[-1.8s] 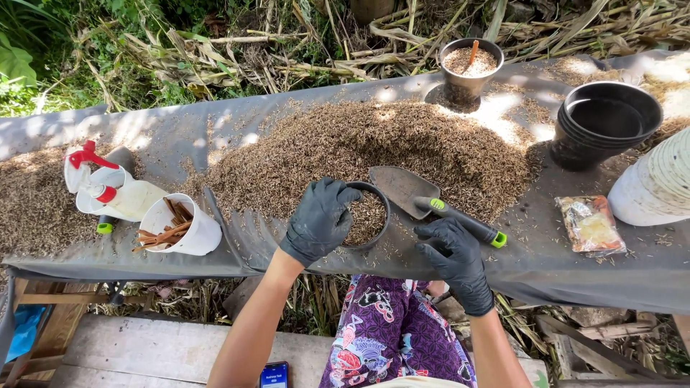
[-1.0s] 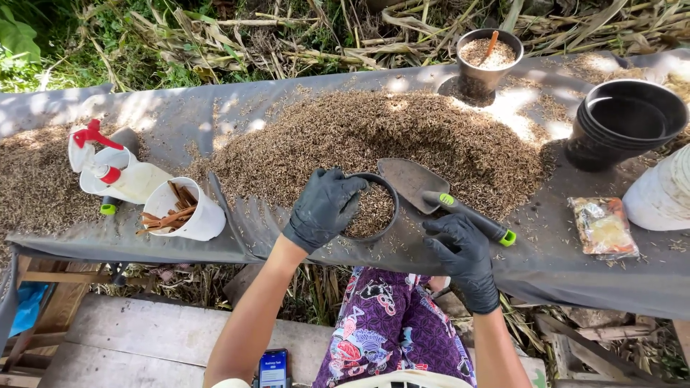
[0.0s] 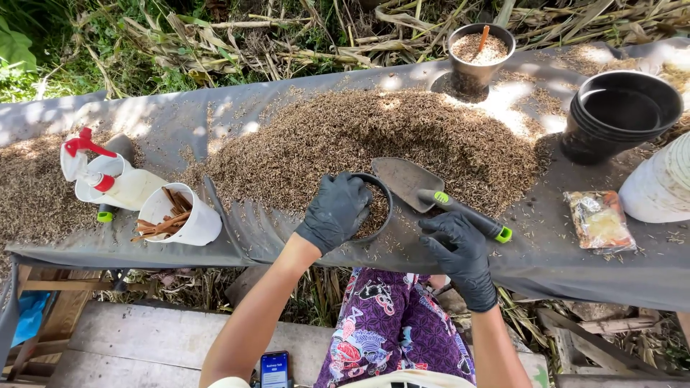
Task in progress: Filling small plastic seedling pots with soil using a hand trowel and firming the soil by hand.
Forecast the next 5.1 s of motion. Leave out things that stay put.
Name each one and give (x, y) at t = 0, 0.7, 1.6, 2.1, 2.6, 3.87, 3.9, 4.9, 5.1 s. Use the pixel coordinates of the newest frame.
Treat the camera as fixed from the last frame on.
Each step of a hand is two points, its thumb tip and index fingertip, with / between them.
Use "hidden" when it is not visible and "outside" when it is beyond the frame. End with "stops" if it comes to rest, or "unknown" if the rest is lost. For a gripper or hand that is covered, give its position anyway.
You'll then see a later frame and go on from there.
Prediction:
left hand: (365, 209)/(360, 198) (349, 202)/(357, 195) (352, 195)/(360, 188) (358, 196)/(363, 186) (356, 199)/(360, 193) (367, 206)/(360, 197) (365, 205)/(361, 195) (346, 194)/(347, 185) (351, 201)/(348, 192)

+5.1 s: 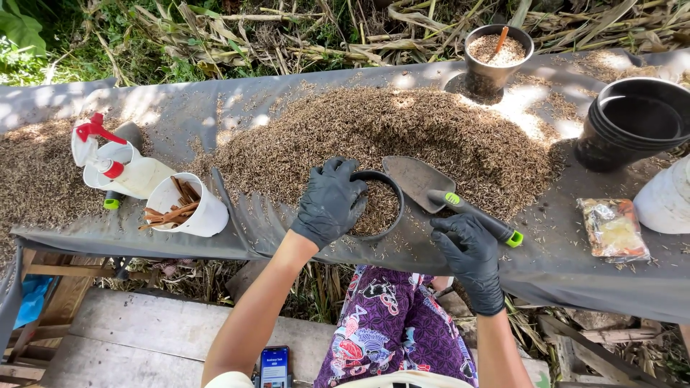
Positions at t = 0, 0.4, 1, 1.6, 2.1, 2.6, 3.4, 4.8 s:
black seedling pot with soil: (375, 206) (375, 206) (375, 206) (363, 210) (365, 210) (363, 210) (372, 207) (395, 211)
hand trowel with black and green handle: (446, 197) (446, 197) (446, 197) (482, 221) (441, 184) (468, 177) (483, 187) (455, 190)
left hand: (360, 198)/(358, 189) (368, 241)/(357, 220) (378, 243)/(368, 217) (366, 241)/(338, 210) (380, 242)/(322, 210) (374, 246)/(322, 206) (396, 232)/(332, 195) (415, 241)/(360, 195)
right hand: (433, 230)/(437, 220) (434, 230)/(436, 221) (463, 225)/(471, 209) (513, 243)/(510, 218) (462, 202)/(466, 195) (501, 201)/(511, 177) (525, 220)/(522, 194) (485, 214)/(490, 195)

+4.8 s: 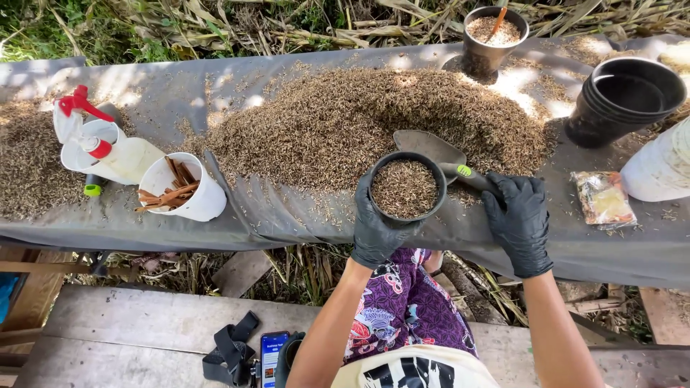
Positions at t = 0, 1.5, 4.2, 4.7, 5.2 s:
black seedling pot with soil: (405, 189) (385, 183) stops
left hand: (426, 217)/(372, 173) (401, 228)/(389, 199) (371, 201)/(387, 188) (410, 232)/(408, 190) (411, 229)/(412, 190)

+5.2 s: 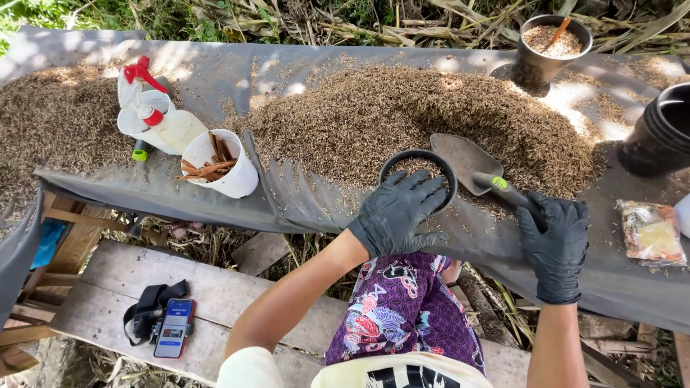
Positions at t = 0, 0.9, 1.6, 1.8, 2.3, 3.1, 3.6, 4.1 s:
hand trowel with black and green handle: (491, 180) (497, 180) (494, 178) (495, 178) (497, 179) (499, 181) (503, 176) (505, 180)
left hand: (440, 233)/(445, 194) (429, 232)/(432, 187) (438, 242)/(448, 201) (425, 242)/(428, 198) (415, 230)/(407, 193) (399, 208)/(398, 164) (215, 162)/(199, 158) (179, 145)/(180, 139)

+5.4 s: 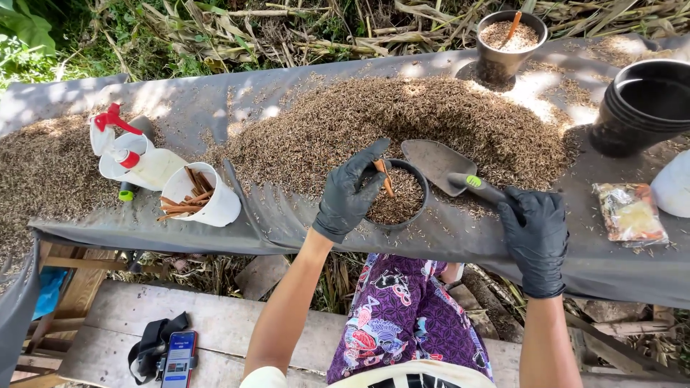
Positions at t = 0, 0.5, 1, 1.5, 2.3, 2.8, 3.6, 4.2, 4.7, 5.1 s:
black seedling pot with soil: (396, 196) (396, 196) (396, 196) (396, 196) (383, 197) stops
hand trowel with black and green handle: (467, 180) (461, 181) (453, 182) (436, 191) stops
left hand: (383, 172)/(383, 144) (384, 177)/(386, 167) (389, 179)/(381, 166) (394, 178)/(385, 174) (403, 229)/(368, 162) (404, 230)/(370, 166) stops
right hand: (502, 204)/(515, 190) (503, 203)/(514, 188) (501, 204)/(511, 189) (458, 187)/(466, 168) (395, 177)/(403, 172) (395, 186)/(401, 173) (382, 191)/(392, 183) (390, 175)/(401, 175) (388, 172)/(398, 175) (380, 186)/(385, 172)

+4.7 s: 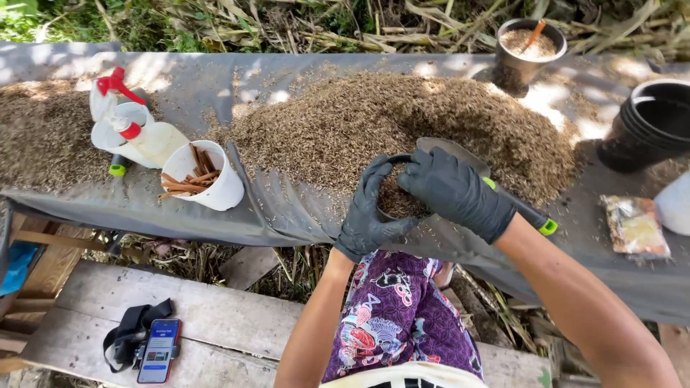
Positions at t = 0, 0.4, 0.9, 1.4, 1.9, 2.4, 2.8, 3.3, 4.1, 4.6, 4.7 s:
left hand: (422, 225)/(393, 161) (422, 227)/(394, 161) (406, 236)/(393, 199) (419, 237)/(411, 199) (415, 231)/(402, 195) (405, 227)/(404, 183) (405, 227)/(405, 189) (402, 228)/(396, 197) (403, 222)/(396, 187) (414, 234)/(405, 205) (414, 234)/(405, 204)
right hand: (405, 169)/(415, 173) (395, 182)/(401, 169) (431, 222)/(441, 198) (417, 236)/(422, 200) (419, 225)/(424, 202) (412, 224)/(414, 196) (416, 225)/(417, 198) (417, 230)/(415, 195) (430, 215)/(424, 184) (420, 229)/(426, 205) (416, 233)/(421, 206)

